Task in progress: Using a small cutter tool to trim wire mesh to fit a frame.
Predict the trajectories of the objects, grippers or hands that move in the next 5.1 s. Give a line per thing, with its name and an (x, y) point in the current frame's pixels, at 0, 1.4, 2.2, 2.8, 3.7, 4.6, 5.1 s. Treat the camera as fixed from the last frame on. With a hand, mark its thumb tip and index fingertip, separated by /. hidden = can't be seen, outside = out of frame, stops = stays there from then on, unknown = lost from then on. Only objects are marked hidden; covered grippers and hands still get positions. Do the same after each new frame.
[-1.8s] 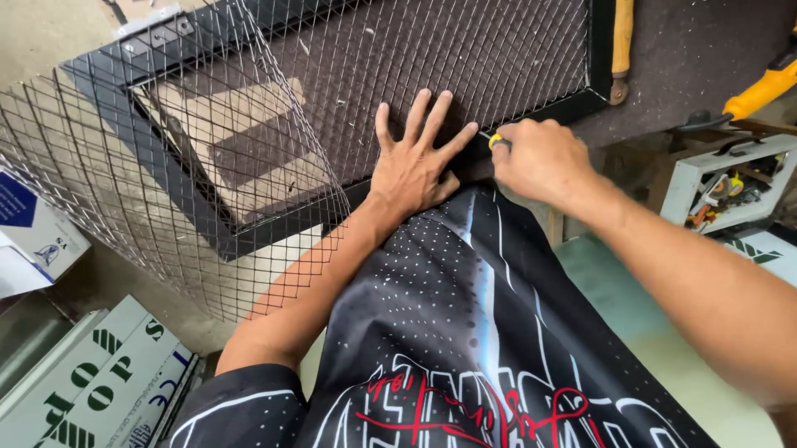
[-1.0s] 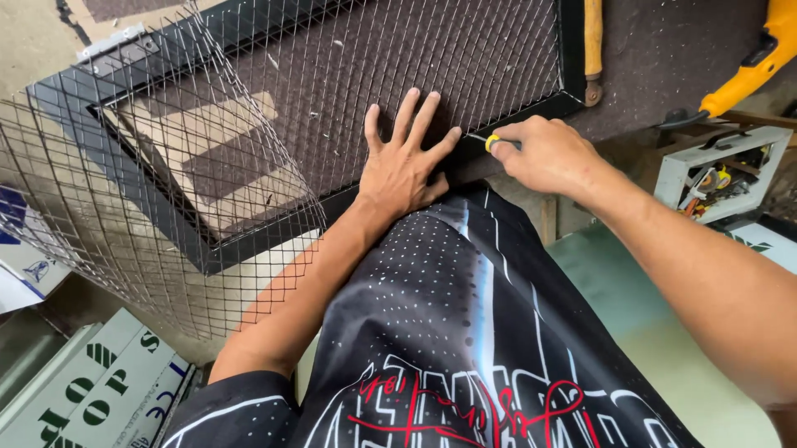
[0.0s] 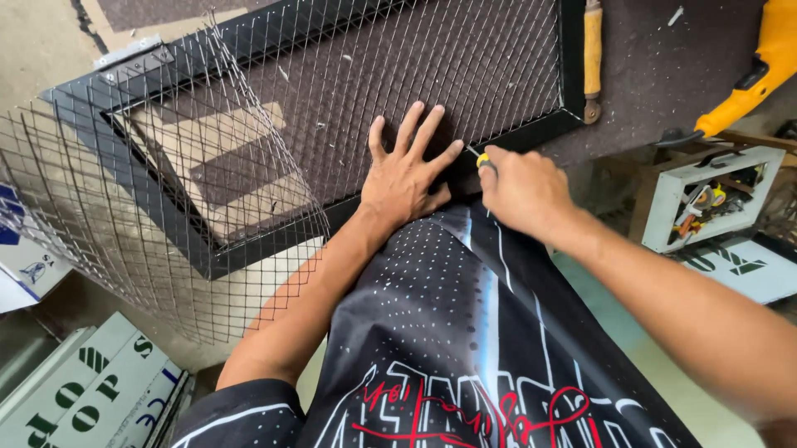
yellow and black screwdriver: (484, 162) (495, 149) (501, 140) (499, 148) (490, 153) (505, 144) (501, 148)
right hand: (484, 170)/(490, 155) (496, 151)/(492, 145) (503, 141)/(500, 137) (503, 150)/(498, 146) (492, 160)/(493, 151) (506, 147)/(502, 141) (504, 151)/(500, 147)

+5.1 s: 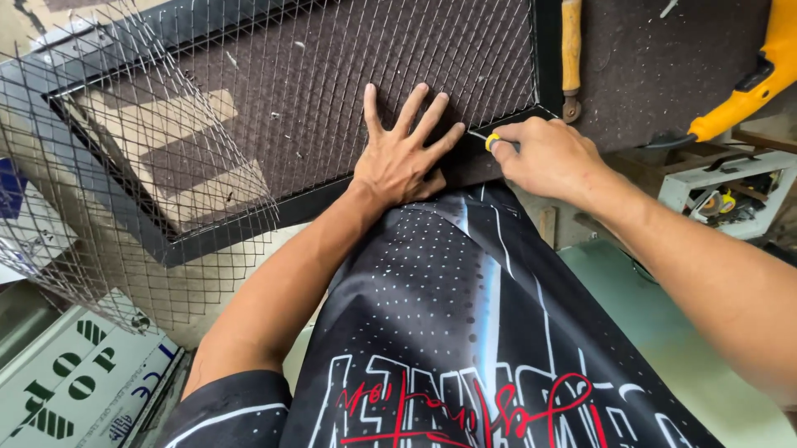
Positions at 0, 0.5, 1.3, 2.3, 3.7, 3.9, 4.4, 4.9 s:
yellow and black screwdriver: (494, 142) (484, 146) (495, 147) (514, 133) (489, 142) (510, 126) (562, 93) (614, 59)
wooden-handled spline roller: (570, 46) (570, 46) (570, 46) (570, 46) (570, 46) (570, 46) (570, 46) (579, 17)
left hand: (440, 179)/(465, 126) (441, 179)/(464, 127) (441, 182)/(469, 129) (439, 182)/(473, 126) (456, 178)/(476, 126) (466, 181)/(475, 124) (615, 403)/(627, 414) (479, 181)/(461, 173)
right hand: (496, 145)/(495, 140) (484, 154)/(491, 148) (495, 151)/(496, 146) (510, 142)/(513, 135) (491, 152)/(499, 149) (518, 135)/(529, 137) (592, 32)/outside (538, 39)/outside

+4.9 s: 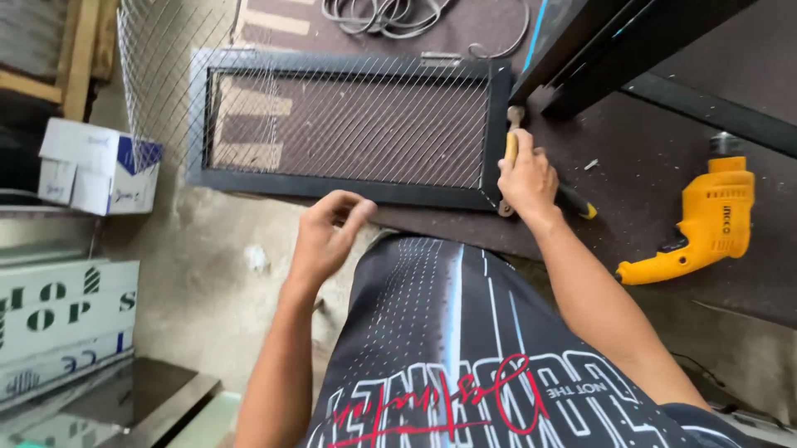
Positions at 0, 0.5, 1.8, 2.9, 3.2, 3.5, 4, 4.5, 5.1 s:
yellow and black screwdriver: (574, 202) (574, 202) (565, 187) (507, 115) (503, 118) (502, 120) (499, 106) (504, 112) (579, 160)
black rectangular screen frame: (349, 128) (349, 150) (341, 128) stops
wire mesh sheet: (311, 119) (319, 141) (304, 122) stops
gray rubber spline cord: (392, 15) (392, 15) outside outside outside outside outside outside (390, 104)
left hand: (367, 216)/(362, 209) (299, 192)/(284, 194) (495, 91)/(489, 88) (496, 89)/(483, 86) (491, 85)/(482, 88) (489, 90)/(482, 91) (486, 102)/(474, 109) (396, 135)/(391, 137) (448, 194)/(453, 188)
right hand: (500, 162)/(513, 131) (466, 187)/(501, 175) (565, 206)/(579, 183) (505, 116)/(517, 107) (500, 117)/(512, 106) (499, 120)/(512, 107) (498, 117)/(509, 115) (506, 126)/(521, 102) (567, 168)/(580, 152)

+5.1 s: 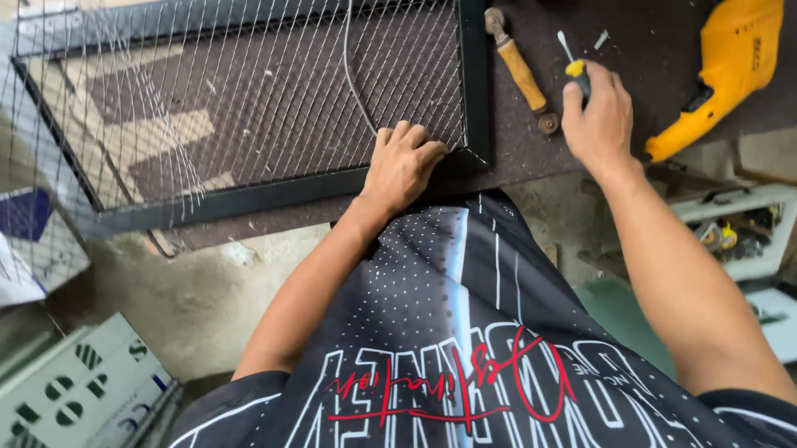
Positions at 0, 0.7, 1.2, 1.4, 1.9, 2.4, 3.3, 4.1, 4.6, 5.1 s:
yellow and black screwdriver: (577, 72) (478, 130) (481, 125) (479, 123) (504, 133) (473, 166) (483, 156) (462, 149) (470, 152) (463, 148)
gray rubber spline cord: (350, 68) (379, 88) (365, 89) (362, 92) (359, 86) (356, 94) (358, 86) (349, 82) (357, 88) (363, 92)
left hand: (440, 156)/(444, 148) (445, 155)/(448, 150) (446, 156)/(447, 152) (445, 156)/(446, 152) (449, 176)/(448, 148) (446, 172)/(446, 145) stops
right hand: (568, 88)/(580, 64) (465, 147)/(484, 141) (465, 150)/(478, 141) (461, 149)/(479, 140) (501, 148)/(504, 129) (477, 178)/(478, 152) (480, 173)/(483, 154) (472, 159)/(465, 139) (475, 163)/(470, 141) (466, 159)/(461, 138)

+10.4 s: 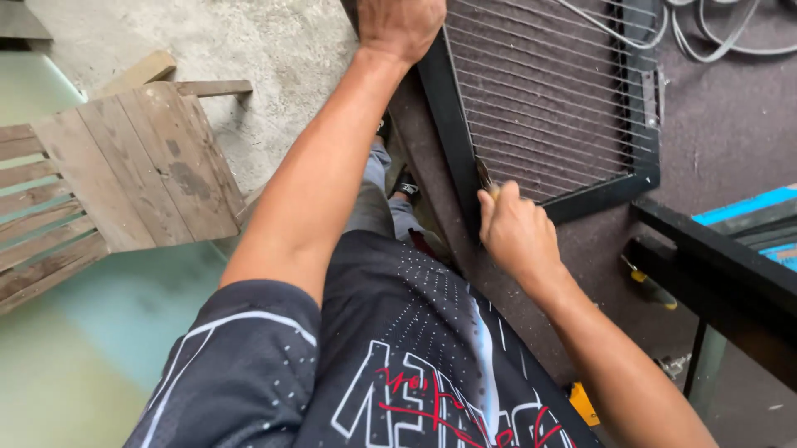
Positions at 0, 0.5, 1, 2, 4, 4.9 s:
wooden-handled spline roller: (492, 190) (473, 109) (455, 96) hidden outside outside
wire mesh sheet: (548, 81) (548, 81) (548, 81) (548, 81) outside outside
gray rubber spline cord: hidden hidden (638, 33) outside outside outside
right hand: (483, 193)/(504, 199) (460, 121)/(483, 132) (442, 95)/(468, 104) outside outside outside

